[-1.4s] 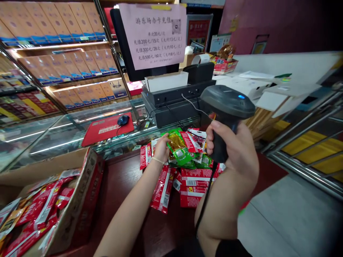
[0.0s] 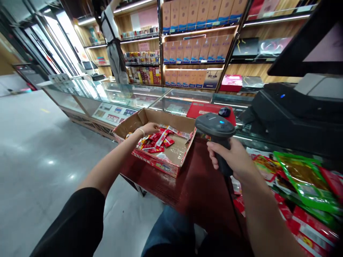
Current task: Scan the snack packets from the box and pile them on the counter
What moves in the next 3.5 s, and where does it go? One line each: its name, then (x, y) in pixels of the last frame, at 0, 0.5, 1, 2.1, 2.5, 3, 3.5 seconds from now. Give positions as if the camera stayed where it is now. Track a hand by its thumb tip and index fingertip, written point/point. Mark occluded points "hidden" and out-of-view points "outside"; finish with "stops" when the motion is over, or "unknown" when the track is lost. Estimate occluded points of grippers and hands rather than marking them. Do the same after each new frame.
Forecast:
black handheld barcode scanner: (216, 133) (209, 129) (243, 125) (264, 165) (276, 163) outside outside
red snack packet with white stripe: (161, 138) (167, 127) (177, 112) (215, 146) (217, 146) (259, 157) (276, 167)
right hand: (208, 141)/(210, 141) (201, 136)/(207, 139) (230, 133)/(233, 137) (258, 170)/(259, 168) (270, 168)/(272, 169) outside outside

